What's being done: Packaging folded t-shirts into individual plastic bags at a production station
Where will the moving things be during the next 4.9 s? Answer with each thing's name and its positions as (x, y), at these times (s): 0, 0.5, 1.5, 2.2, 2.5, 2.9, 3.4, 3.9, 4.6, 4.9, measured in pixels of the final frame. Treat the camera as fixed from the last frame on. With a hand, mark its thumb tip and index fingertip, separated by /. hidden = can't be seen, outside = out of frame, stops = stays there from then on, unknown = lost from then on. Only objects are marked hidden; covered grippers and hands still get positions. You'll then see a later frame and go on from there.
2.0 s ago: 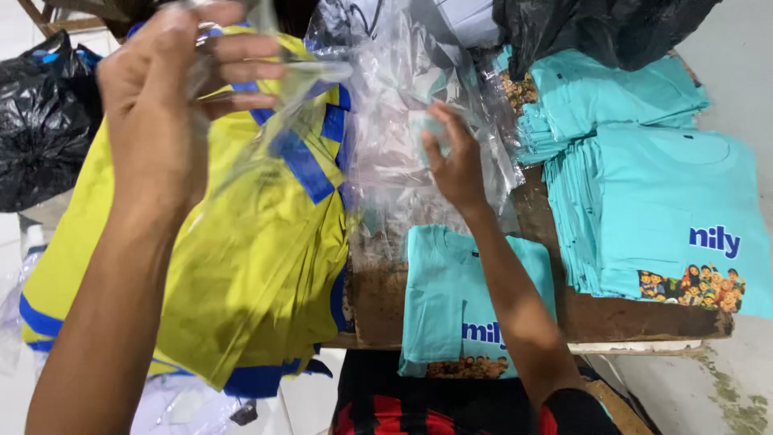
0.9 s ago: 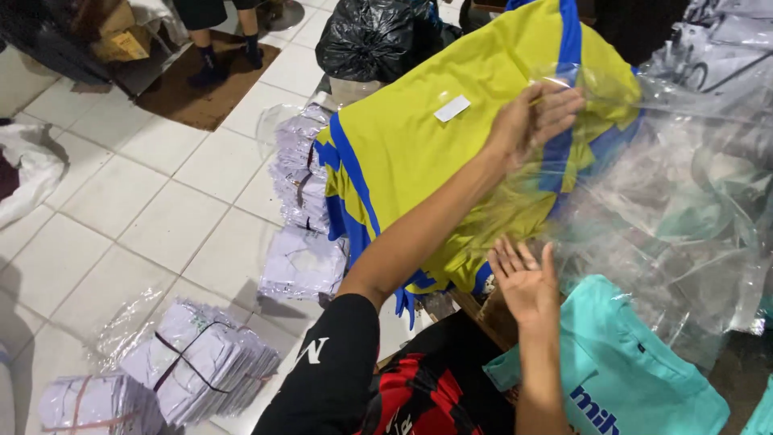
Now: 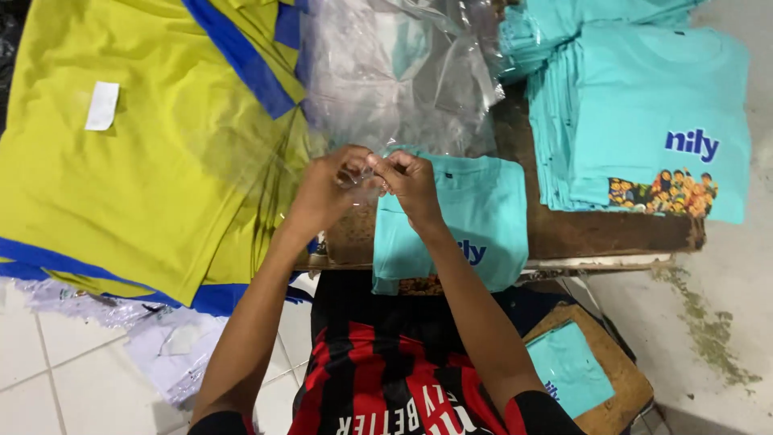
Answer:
clear plastic bag: (296, 157) (342, 172) (443, 125) (365, 177) (398, 183) (700, 62) (491, 88) (504, 38) (534, 71) (494, 75)
left hand: (381, 184)/(375, 157) (387, 178)/(383, 164) (370, 138)/(378, 134) (394, 180)/(395, 178) (362, 159)/(368, 164) outside (408, 136)/(409, 133) (439, 125)/(439, 126) (424, 106)/(422, 100) (422, 121)/(417, 123)
right hand: (373, 158)/(380, 172) (403, 164)/(399, 168) (430, 169)/(449, 140) (416, 185)/(418, 162) (429, 180)/(426, 181) (741, 95)/(712, 67) (463, 160)/(458, 162) (499, 149)/(487, 151) (530, 118)/(509, 107) (452, 151)/(438, 151)

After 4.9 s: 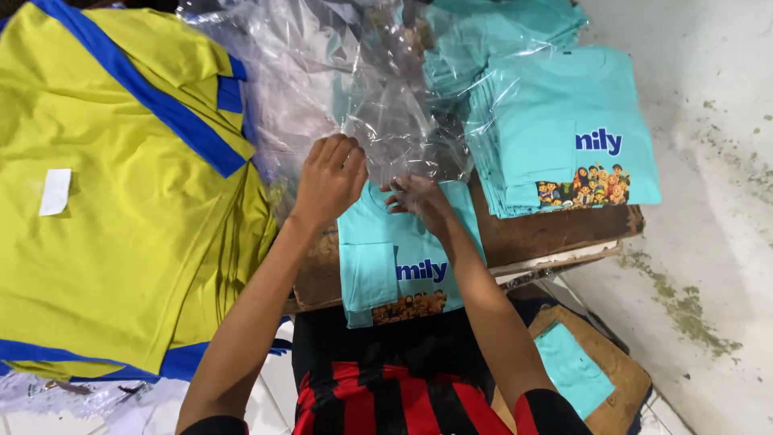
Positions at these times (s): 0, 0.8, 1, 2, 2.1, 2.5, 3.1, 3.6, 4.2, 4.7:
clear plastic bag: (417, 109) (402, 140) (399, 175) (399, 175) (399, 175) (399, 175) (399, 175) (396, 166) (416, 158) (408, 160)
folded turquoise printed t-shirt: (408, 254) (410, 249) (410, 248) (410, 266) (409, 265) (409, 261) (412, 251) (413, 254) (479, 308) (463, 273)
left hand: (362, 157)/(359, 159) (373, 215)/(371, 200) (360, 260)/(331, 240) (379, 283)/(355, 264) (389, 281)/(362, 263) (389, 260)/(371, 261) (387, 256)/(410, 263) (384, 225)/(379, 200) (397, 200)/(401, 206) (412, 215)/(410, 217)
right hand: (403, 178)/(391, 181) (462, 258)/(484, 252) (463, 260)/(487, 253) (451, 289)/(466, 260) (444, 285)/(459, 254) (441, 255)/(454, 236) (390, 262)/(428, 230) (423, 260)/(428, 239) (491, 297)/(481, 286) (483, 275)/(475, 258)

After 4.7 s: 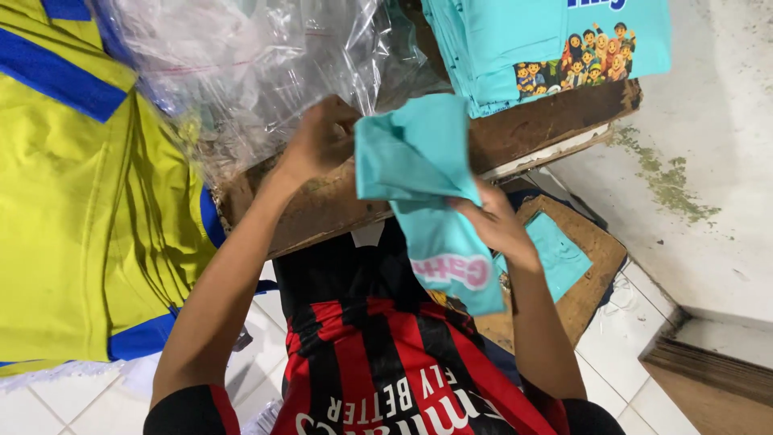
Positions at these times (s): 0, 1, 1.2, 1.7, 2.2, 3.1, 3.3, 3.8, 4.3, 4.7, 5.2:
clear plastic bag: (332, 60) (307, 53) (295, 29) (293, 32) (294, 59) (324, 74) (322, 72) (317, 73) (340, 100) (340, 97) (294, 108)
folded turquoise printed t-shirt: (429, 196) (398, 173) (376, 155) (364, 149) (343, 141) (347, 171) (348, 146) (354, 167) (366, 169) (361, 149) (328, 155)
left hand: (359, 134)/(358, 136) (329, 112)/(318, 114) (298, 87)/(303, 88) (299, 114)/(313, 104) (359, 163)/(361, 151) (299, 156)/(291, 151) (311, 174)/(311, 171) (363, 152)/(365, 158) (315, 168)/(275, 141) (345, 187)/(317, 169) (346, 184)/(313, 180)
right hand: (451, 197)/(441, 177) (426, 176)/(407, 161) (409, 159)/(395, 149) (374, 141)/(352, 115) (358, 138)/(359, 103) (360, 159)/(367, 125) (357, 133)/(364, 96) (373, 155)/(365, 113) (382, 160)/(386, 113) (370, 156)/(374, 128) (347, 147)/(324, 99)

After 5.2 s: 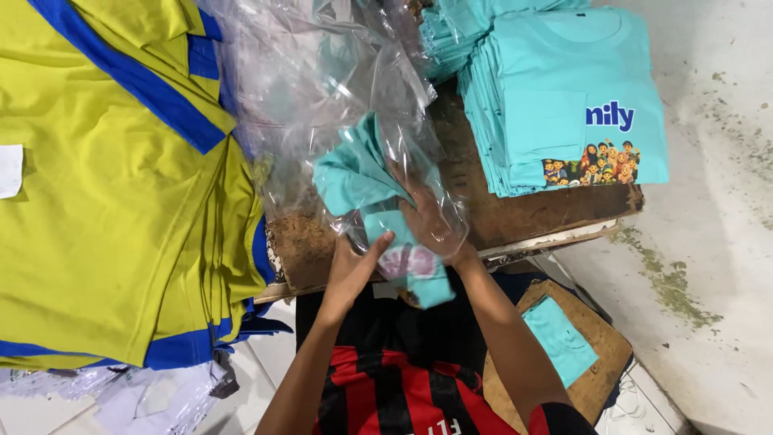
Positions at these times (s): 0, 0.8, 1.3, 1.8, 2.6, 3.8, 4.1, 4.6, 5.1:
clear plastic bag: (374, 163) (354, 182) (353, 174) (367, 170) (385, 195) (369, 197) (359, 200) (369, 188) (369, 197)
folded turquoise printed t-shirt: (380, 205) (386, 219) (373, 215) (377, 207) (386, 206) (379, 212) (372, 222) (376, 220) (381, 222)
left hand: (399, 229)/(361, 225) (338, 212)/(290, 206) (364, 224)/(293, 196) (376, 212)/(345, 214) (348, 222)/(312, 211) (307, 221)/(319, 221) (303, 224)/(311, 223) (411, 261)/(413, 256) (320, 236)/(324, 246)
right hand: (398, 201)/(387, 161) (390, 210)/(378, 183) (376, 202)/(360, 176) (388, 196)/(379, 166) (382, 199)/(404, 152) (375, 209)/(384, 189) (368, 268)/(365, 242) (366, 224)/(369, 187) (368, 232)/(362, 200)

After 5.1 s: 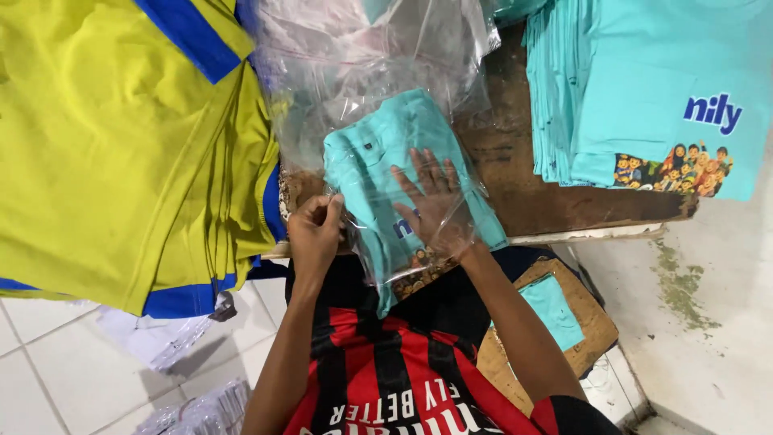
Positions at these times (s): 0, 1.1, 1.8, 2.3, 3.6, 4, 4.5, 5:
clear plastic bag: (399, 163) (395, 156) (392, 160) (384, 156) (384, 145) (378, 151) (387, 151) (397, 155)
folded turquoise printed t-shirt: (408, 193) (423, 178) (405, 181) (402, 178) (391, 165) (383, 168) (389, 175) (396, 176)
left hand: (338, 200)/(341, 212) (344, 188)/(348, 183) (314, 188)/(328, 194) (305, 188)/(317, 190) (332, 207)/(334, 216) (336, 208)/(322, 203) (423, 108)/(419, 78) (419, 117)/(412, 87)
right hand: (392, 203)/(390, 166) (393, 175)/(397, 142) (374, 190)/(355, 180) (336, 180)/(317, 152) (389, 194)/(395, 155) (401, 223)/(403, 187) (493, 191)/(492, 191) (512, 241)/(510, 238)

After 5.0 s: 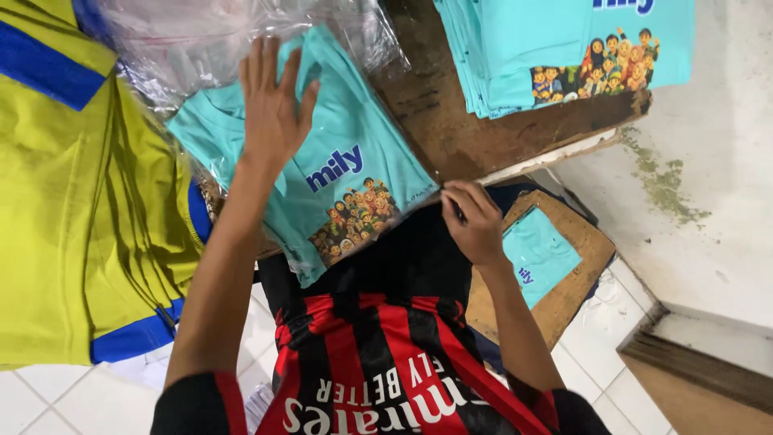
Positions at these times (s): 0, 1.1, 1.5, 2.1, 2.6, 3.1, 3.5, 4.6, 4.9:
clear plastic bag: (302, 133) (298, 153) (301, 160) (317, 174) (301, 120) (338, 105) (338, 118) (340, 103) (344, 124)
folded turquoise printed t-shirt: (308, 155) (308, 170) (310, 179) (327, 186) (303, 127) (338, 112) (339, 146) (346, 128) (353, 146)
left hand: (314, 84)/(298, 53) (259, 213)/(231, 206) (269, 236)/(228, 219) (241, 219)/(223, 182) (303, 232)/(339, 210) (236, 88)/(222, 68) (265, 178)/(240, 165) (293, 205)/(242, 172) (256, 186)/(268, 180)
right hand: (449, 191)/(446, 188) (394, 161)/(400, 156) (404, 171)/(408, 155) (412, 122)/(405, 80) (235, 51)/(298, 63) (410, 156)/(419, 163) (414, 144)/(425, 130) (437, 181)/(449, 152) (474, 139)/(465, 126)

